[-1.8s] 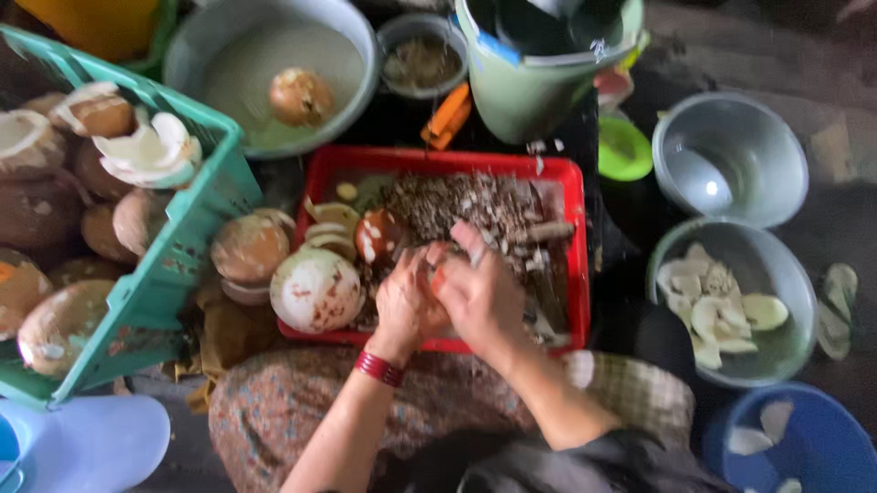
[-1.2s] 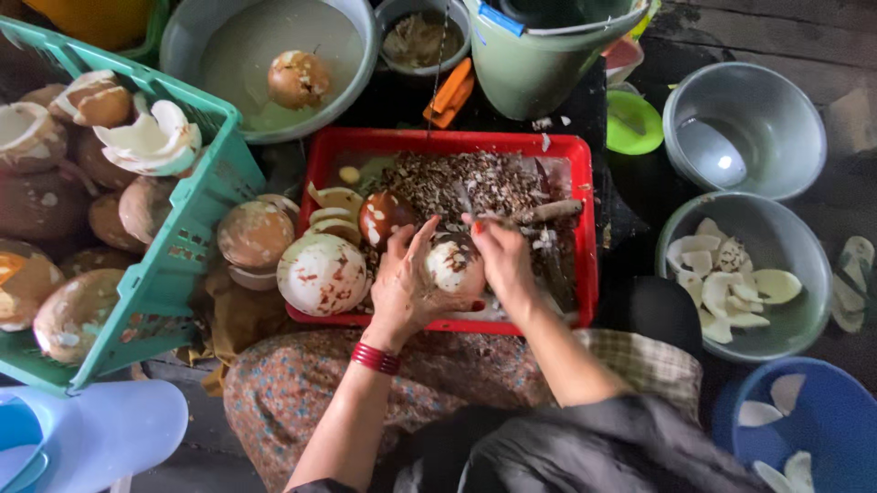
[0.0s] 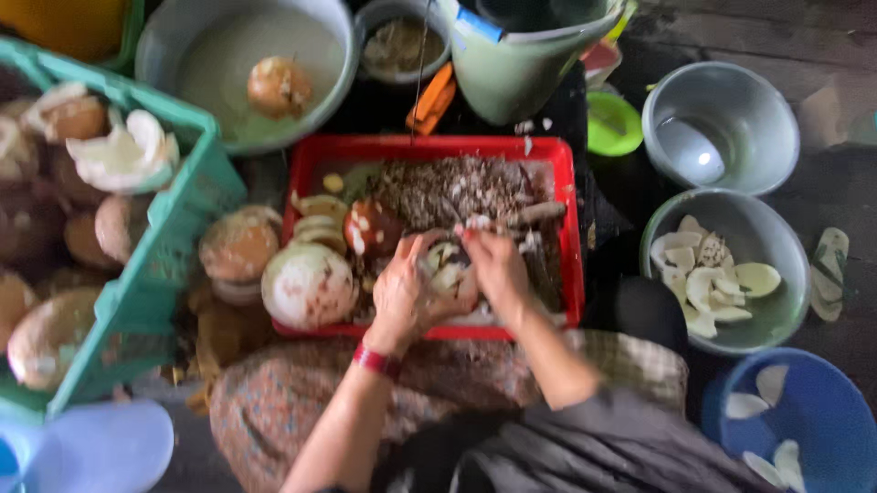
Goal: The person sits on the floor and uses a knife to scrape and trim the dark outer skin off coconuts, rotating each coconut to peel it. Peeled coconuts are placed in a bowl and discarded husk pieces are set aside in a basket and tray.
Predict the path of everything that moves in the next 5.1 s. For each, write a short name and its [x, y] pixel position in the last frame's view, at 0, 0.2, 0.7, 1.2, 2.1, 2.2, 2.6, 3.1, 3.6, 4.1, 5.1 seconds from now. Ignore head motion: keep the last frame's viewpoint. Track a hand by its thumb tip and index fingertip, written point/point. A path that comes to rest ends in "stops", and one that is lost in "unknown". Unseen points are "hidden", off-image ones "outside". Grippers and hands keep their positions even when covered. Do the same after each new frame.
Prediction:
peeled white coconut: [445, 268] [449, 272] [433, 271] [445, 271] [437, 266] [436, 268] [430, 266] [445, 269] [433, 256] [439, 261] [438, 266]
small peeling knife: [456, 222] [447, 233] [421, 264] [452, 207] [446, 207] [438, 215] [408, 250] [431, 238] [452, 227] [454, 213] [463, 211]
left hand: [468, 288]/[441, 232] [468, 293]/[440, 231] [459, 284]/[431, 226] [462, 295]/[436, 234] [463, 298]/[425, 233] [463, 299]/[428, 231] [459, 288]/[432, 229] [459, 302]/[434, 238] [459, 280]/[418, 221] [461, 288]/[428, 225] [460, 286]/[424, 227]
right hand: [462, 243]/[456, 246] [466, 250]/[461, 246] [456, 257]/[450, 237] [455, 235]/[448, 224] [454, 238]/[445, 237] [453, 247]/[445, 244] [443, 250]/[441, 236] [456, 234]/[449, 234] [461, 240]/[454, 237] [458, 234]/[451, 231] [452, 259]/[443, 240]

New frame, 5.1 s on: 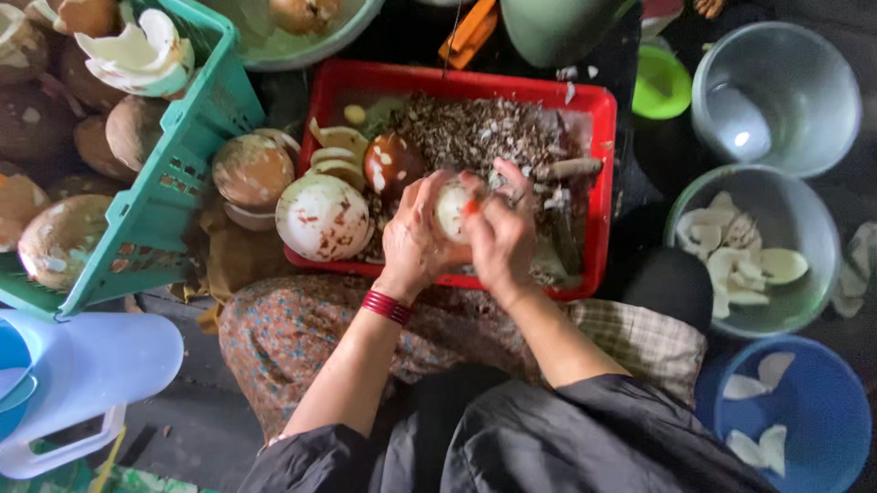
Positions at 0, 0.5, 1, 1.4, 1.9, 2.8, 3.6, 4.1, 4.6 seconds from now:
peeled white coconut: [456, 214] [462, 217] [458, 217] [465, 216] [451, 218] [403, 197] [448, 178] [442, 169] [427, 195]
small peeling knife: [487, 160] [492, 159] [488, 160] [486, 161] [561, 139] hidden hidden hidden hidden
blue plastic strainer with handle: [14, 370] [14, 370] [14, 370] [14, 370] [14, 370] [14, 370] [14, 370] [14, 370] outside
left hand: [477, 237]/[446, 171] [477, 264]/[455, 178] [482, 256]/[442, 176] [490, 255]/[453, 176] [470, 261]/[439, 172] [348, 189]/[393, 161] [381, 179]/[420, 152] [5, 433]/[21, 412] [145, 333]/[64, 326]
right hand: [471, 208]/[465, 188] [494, 184]/[478, 178] [488, 189]/[476, 177] [499, 184]/[483, 180] [538, 174]/[536, 164] [562, 184]/[555, 167] [525, 170]/[478, 181] [476, 144]/[410, 164] [479, 162]/[431, 165]

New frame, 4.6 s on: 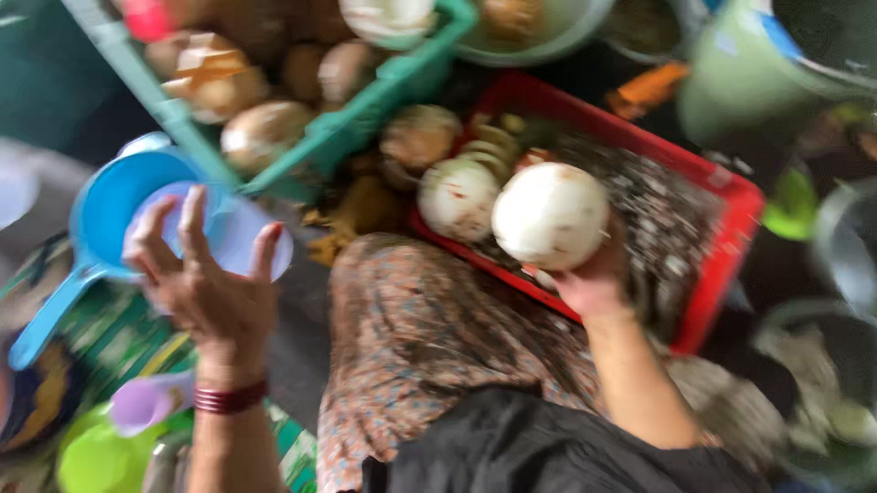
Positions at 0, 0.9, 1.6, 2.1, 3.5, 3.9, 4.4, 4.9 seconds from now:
peeled white coconut: [550, 215] [514, 197] [535, 204] [531, 186] [95, 187] [103, 190] [95, 150] [111, 177]
large knife with wooden handle: hidden [619, 290] [629, 202] [552, 207] [70, 185] [297, 177] [436, 101] [402, 136]
blue plastic strainer with handle: [137, 219] [173, 216] stops
left hand: [290, 232]/[239, 198] [466, 177]/[516, 171] [499, 198]/[527, 186] [501, 171]/[527, 166] outside/[31, 151] [112, 173]/[32, 151] [168, 155]/[48, 96] [157, 168]/[61, 125]
right hand: [616, 203]/[563, 190] [629, 279]/[642, 263] [604, 268]/[607, 249] [575, 276]/[569, 274] [206, 198]/[212, 155] [300, 192]/[306, 182] [462, 157]/[466, 163] [425, 179]/[426, 190]

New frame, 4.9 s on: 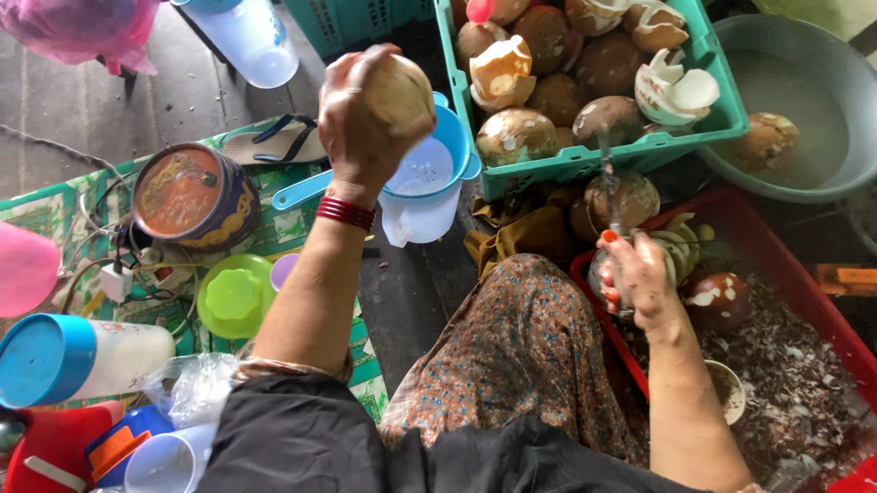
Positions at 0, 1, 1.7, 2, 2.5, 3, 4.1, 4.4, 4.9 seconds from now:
peeled white coconut: [391, 101] [543, 125] [730, 259] [735, 355] [688, 343] [770, 361] [807, 132] [786, 152] [807, 145]
large knife with wooden handle: [610, 192] [556, 146] [761, 353] hidden hidden hidden hidden hidden hidden
left hand: [421, 112]/[391, 50] [483, 118]/[513, 102] [672, 225]/[690, 217] [730, 370]/[736, 305] [678, 311]/[700, 311] [729, 337]/[739, 291] [725, 104]/[699, 107] [702, 142]/[688, 123] [720, 153]/[748, 124]
right hand: [603, 237]/[592, 245] [563, 220]/[564, 206] [721, 351]/[775, 326] [701, 406]/[773, 345] [769, 442]/[782, 379] [742, 376]/[735, 350] [786, 161]/[796, 147] [766, 150]/[762, 150] [814, 187]/[832, 156]

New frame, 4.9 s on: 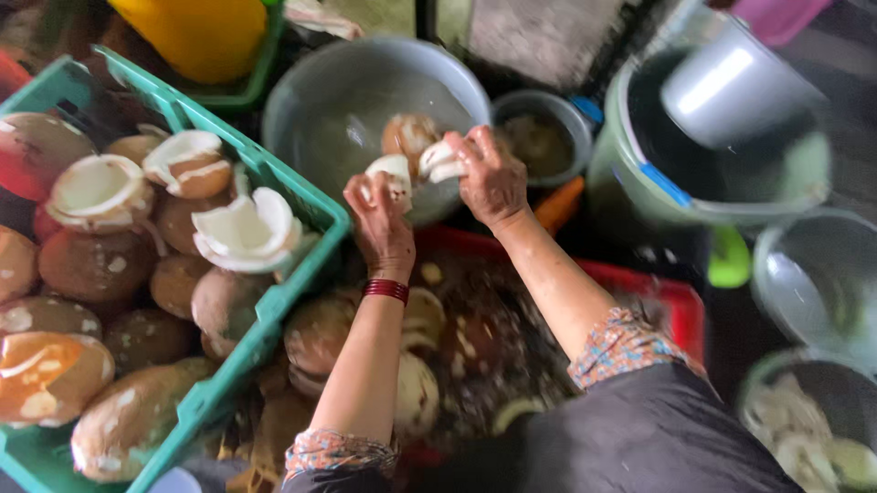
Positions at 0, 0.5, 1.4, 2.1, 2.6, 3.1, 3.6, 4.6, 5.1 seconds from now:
peeled white coconut: [418, 168] [671, 329] [827, 481] stops
white coconut with brown specks: [414, 394] [414, 394] [395, 392] [447, 379] [452, 344] [468, 320] [381, 359] [387, 343] [381, 346]
large knife with wooden handle: hidden hidden [539, 336] [523, 312] [537, 311] [557, 390] [403, 386] [583, 361] [712, 361]
left hand: [388, 190]/[379, 160] [638, 347]/[621, 297] [422, 385]/[368, 321] [377, 362]/[422, 322] [399, 332]/[431, 295] [416, 303]/[442, 278] [310, 348]/[360, 299] [323, 339]/[361, 296] [314, 341]/[351, 299]
right hand: [473, 158]/[458, 132] [697, 340]/[671, 313] [466, 390]/[453, 342] [538, 345]/[537, 322] [559, 373]/[557, 351] [552, 397]/[546, 380] [483, 427]/[466, 376] [618, 458]/[578, 426] [690, 414]/[652, 388]

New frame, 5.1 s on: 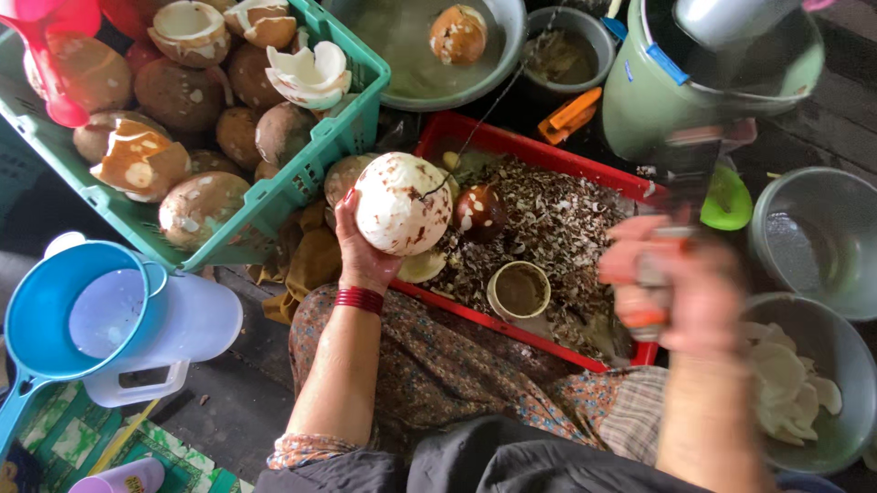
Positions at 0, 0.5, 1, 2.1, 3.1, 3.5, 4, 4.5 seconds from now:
white coconut with brown specks: [403, 204] [431, 227] [408, 241] stops
large knife with wooden handle: [681, 199] [457, 161] [533, 149] [576, 212] [576, 212] [576, 212] hidden hidden
left hand: [347, 193]/[380, 173] [406, 212]/[418, 202] [501, 216]/[505, 199] [528, 216]/[535, 211] [508, 179]/[513, 188] [565, 214]/[559, 222] [526, 230]/[512, 201] [541, 239]/[538, 178]
right hand: [657, 251]/[630, 241] [488, 228]/[486, 207] [535, 230]/[530, 216] [553, 228]/[548, 220] [569, 238]/[573, 235] [563, 239]/[559, 219] [567, 226]/[562, 224] [551, 241]/[547, 231]

